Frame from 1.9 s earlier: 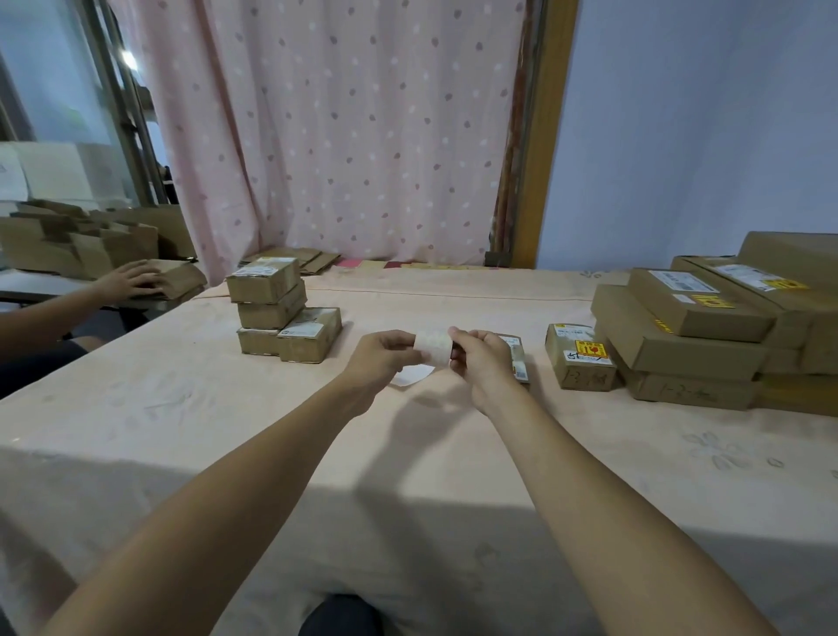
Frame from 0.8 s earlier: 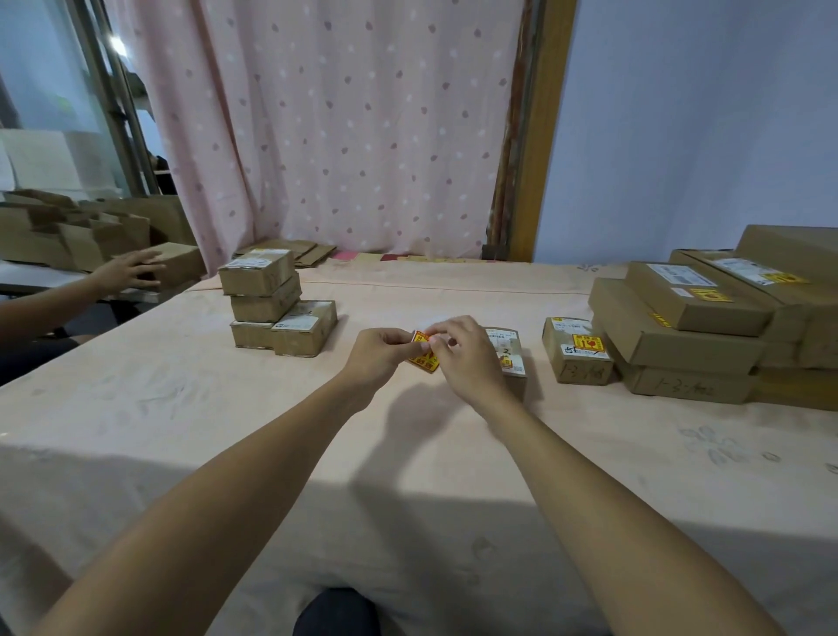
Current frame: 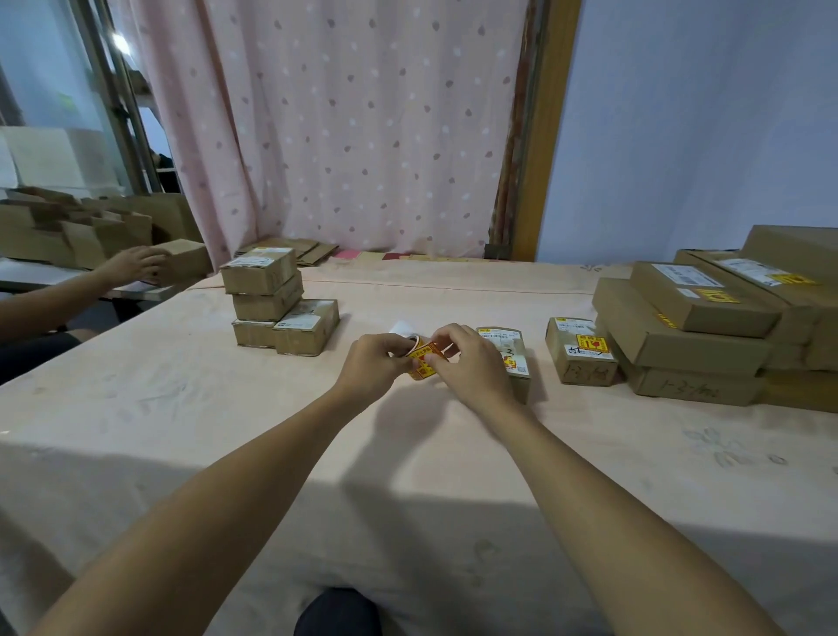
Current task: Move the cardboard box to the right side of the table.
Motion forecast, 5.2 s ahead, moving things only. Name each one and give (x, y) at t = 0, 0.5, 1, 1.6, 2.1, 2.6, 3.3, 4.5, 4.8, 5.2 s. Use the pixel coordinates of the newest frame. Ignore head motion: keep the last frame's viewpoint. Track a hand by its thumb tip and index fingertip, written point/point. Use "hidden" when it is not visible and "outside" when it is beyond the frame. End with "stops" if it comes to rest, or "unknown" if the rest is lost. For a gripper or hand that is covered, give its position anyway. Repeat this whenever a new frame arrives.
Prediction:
roll of yellow stickers: (419, 359) (412, 374) (406, 376) (403, 385) stops
small cardboard box with white label: (508, 361) (508, 361) (508, 361) (508, 361) (508, 361) (508, 361) (508, 361) (533, 340) (574, 334) (587, 334)
yellow and red sticker: hidden (423, 377) (424, 379) (476, 335) (499, 335) (509, 351) (498, 353) (526, 330) (571, 326) (591, 324)
left hand: (414, 366)/(421, 352) (416, 374)/(425, 346) (422, 382)/(423, 359) (396, 380)/(412, 355) (466, 344)/(451, 357) (504, 349)/(504, 364) (486, 351)/(487, 337) (514, 338)/(505, 329) (567, 350)/(555, 326) (588, 349)/(574, 328)
right hand: (429, 358)/(432, 346) (429, 361)/(434, 359) (435, 356)/(442, 357) (483, 331)/(495, 324) (514, 335)/(518, 339) (521, 350)/(526, 357) (509, 358)/(518, 363) (549, 346)/(558, 342) (592, 355)/(603, 339) (609, 368)/(629, 340)

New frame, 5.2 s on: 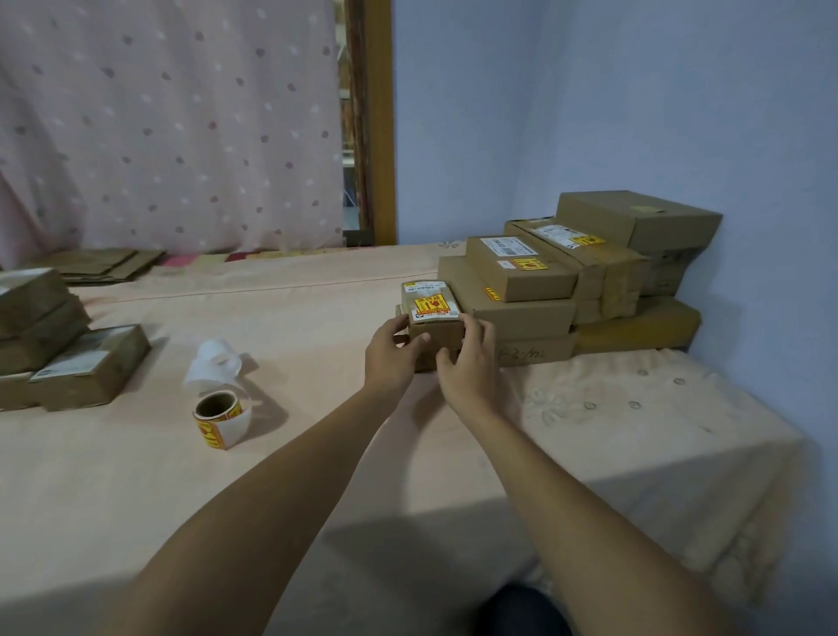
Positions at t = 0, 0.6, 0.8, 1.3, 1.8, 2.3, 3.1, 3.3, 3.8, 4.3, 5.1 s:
roll of yellow stickers: (220, 418) (220, 418) (220, 418) (220, 418) (220, 418) (220, 418) (220, 418) (220, 418) (220, 418) (220, 418) (220, 398)
small cardboard box marked 4-2: (26, 299) (26, 299) (26, 299) (26, 299) (26, 299) outside (220, 268) (287, 295) (328, 364) stops
left hand: (423, 335)/(410, 314) (412, 334)/(397, 314) (375, 332)/(365, 309) (147, 326)/(136, 308) outside outside (177, 276)/(184, 288) (250, 308)/(255, 311) (307, 386)/(313, 381) (287, 422)/(288, 393) (213, 401)/(210, 402)
right hand: (444, 351)/(459, 319) (433, 364)/(436, 336) (400, 340)/(398, 324) (209, 314)/(235, 292) (8, 321)/(52, 302) outside/(9, 293) (237, 266)/(247, 271) (313, 297)/(317, 303) (358, 369)/(358, 373) (353, 391)/(369, 373) (225, 414)/(230, 358)

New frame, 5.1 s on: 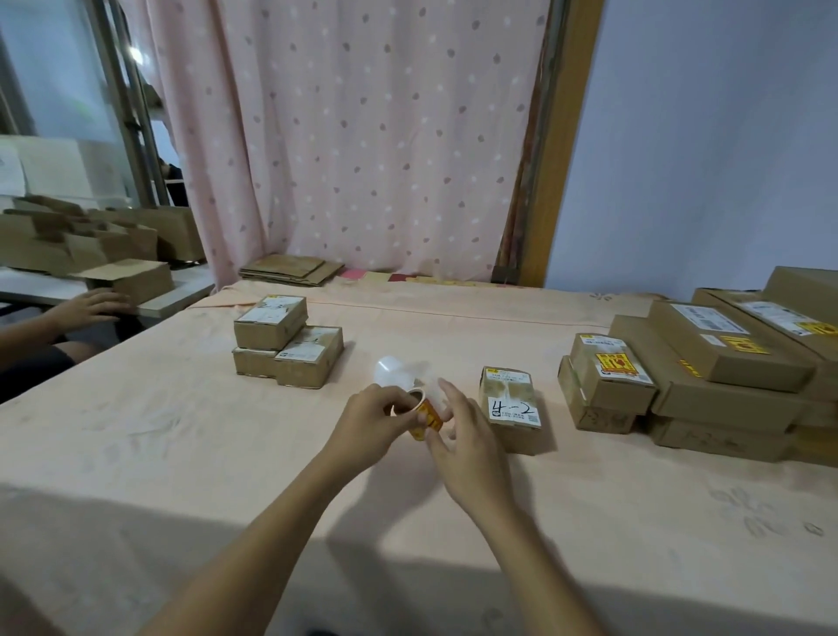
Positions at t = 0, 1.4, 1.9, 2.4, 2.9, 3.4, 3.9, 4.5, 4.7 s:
roll of yellow stickers: (420, 412) (430, 406) (410, 422) (427, 423) (406, 435) stops
yellow and red sticker: hidden (437, 412) (488, 400) (536, 410) (528, 394) (517, 394) (517, 402) (517, 401) (522, 397)
left hand: (420, 415)/(419, 415) (438, 422)/(441, 407) (405, 438)/(417, 428) (443, 417)/(434, 419) (516, 391)/(522, 385) (498, 393)/(508, 386) (495, 398)/(501, 391) (504, 401)/(498, 391) (502, 391)/(489, 380)
right hand: (427, 428)/(439, 380) (451, 410)/(452, 405) (502, 412)/(500, 406) (543, 411)/(556, 401) (529, 385)/(530, 373) (524, 392)/(525, 384) (525, 400)/(525, 388) (528, 401)/(525, 390) (536, 410)/(542, 403)

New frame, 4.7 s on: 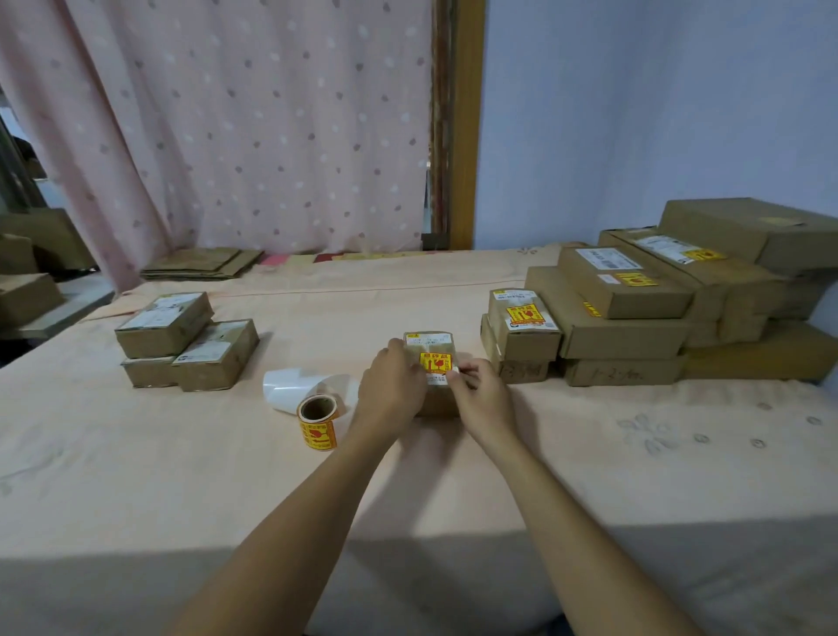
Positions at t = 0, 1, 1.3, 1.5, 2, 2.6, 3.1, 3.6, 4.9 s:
small cardboard box marked 4-2: (432, 372) (527, 296) (525, 299) (522, 297) (531, 289) stops
small cardboard box with white label: (164, 324) (164, 324) (164, 324) (164, 324) (164, 324) (164, 324) (164, 324) (157, 318) (441, 358)
yellow and red sticker: (436, 362) (539, 284) stops
left hand: (414, 360)/(403, 351) (529, 313)/(516, 292) (528, 331)/(510, 298) (527, 330)/(514, 303) (487, 341)/(465, 313) (179, 356)/(171, 331) (115, 348)/(91, 340) (119, 325)/(134, 332) (426, 369)/(422, 376)
right hand: (451, 373)/(457, 365) (549, 321)/(568, 288) (550, 323)/(575, 289) (553, 328)/(573, 303) (493, 332)/(495, 313) (241, 337)/(264, 304) (142, 351)/(176, 329) (138, 341)/(181, 299) (454, 380)/(466, 356)

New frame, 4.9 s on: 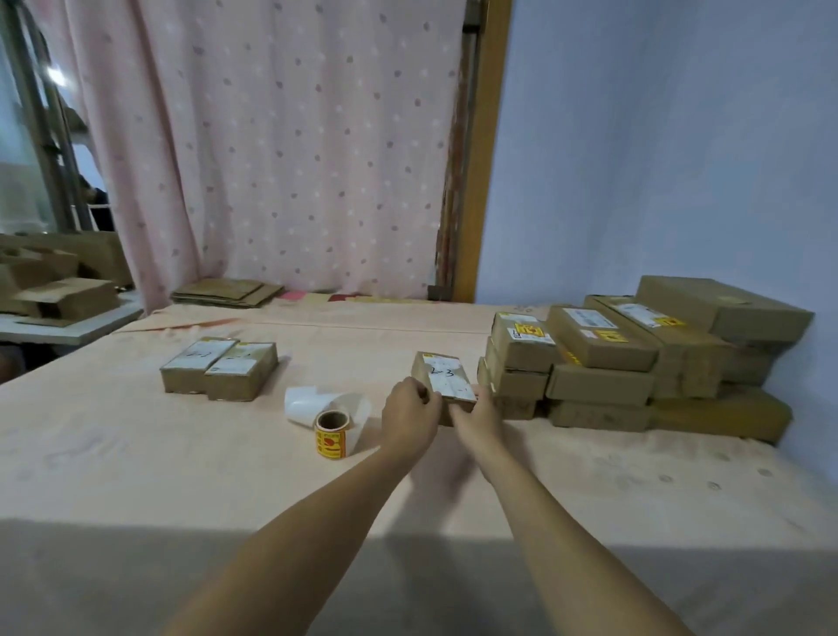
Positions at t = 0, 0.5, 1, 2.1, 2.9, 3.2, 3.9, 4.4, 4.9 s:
roll of yellow stickers: (333, 434) (333, 434) (332, 434) (342, 422) (336, 429) (333, 432) (319, 428) stops
small cardboard box with white label: (444, 384) (441, 408) (434, 408) stops
yellow and red sticker: hidden hidden hidden hidden hidden (345, 432) (381, 398) (415, 397) (445, 399)
left hand: (430, 392)/(426, 399) (410, 412)/(404, 404) (307, 427)/(326, 422) (335, 432)/(329, 424) (335, 439)/(330, 437) (329, 439)/(330, 432) (315, 433)/(317, 435) (375, 392)/(381, 397) (427, 405)/(430, 407)
right hand: (453, 405)/(465, 386) (448, 429)/(456, 409) (379, 417)/(369, 401) (358, 413)/(352, 392) (345, 427)/(348, 426) (351, 427)/(350, 429) (396, 410)/(392, 407) (425, 400)/(428, 393) (458, 396)/(454, 387)

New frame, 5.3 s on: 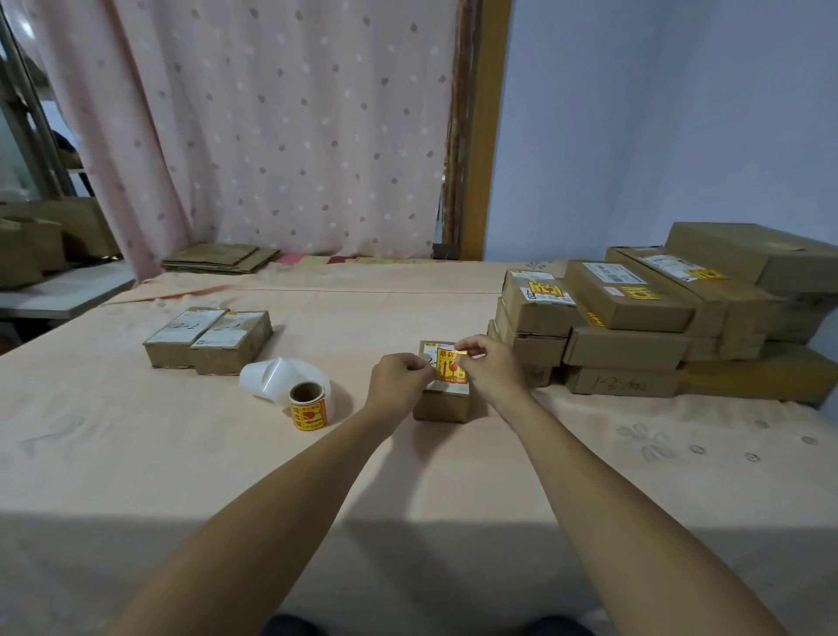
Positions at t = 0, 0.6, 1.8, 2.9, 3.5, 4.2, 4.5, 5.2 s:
small cardboard box with white label: (443, 383) (443, 383) (448, 368) (474, 355) stops
yellow and red sticker: (450, 365) (454, 371) (454, 361) (482, 350) stops
left hand: (432, 371)/(436, 378) (437, 372)/(444, 364) (430, 368)/(434, 374) (458, 375)/(464, 368) (431, 366)/(428, 348) (208, 357)/(200, 349) (197, 358)/(185, 355) (206, 343)/(202, 356)
right hand: (462, 357)/(456, 348) (461, 365)/(452, 358) (464, 375)/(468, 369) (473, 400)/(499, 371) (457, 397)/(453, 381) (263, 328)/(287, 301) (228, 350)/(251, 327) (215, 342)/(240, 340)

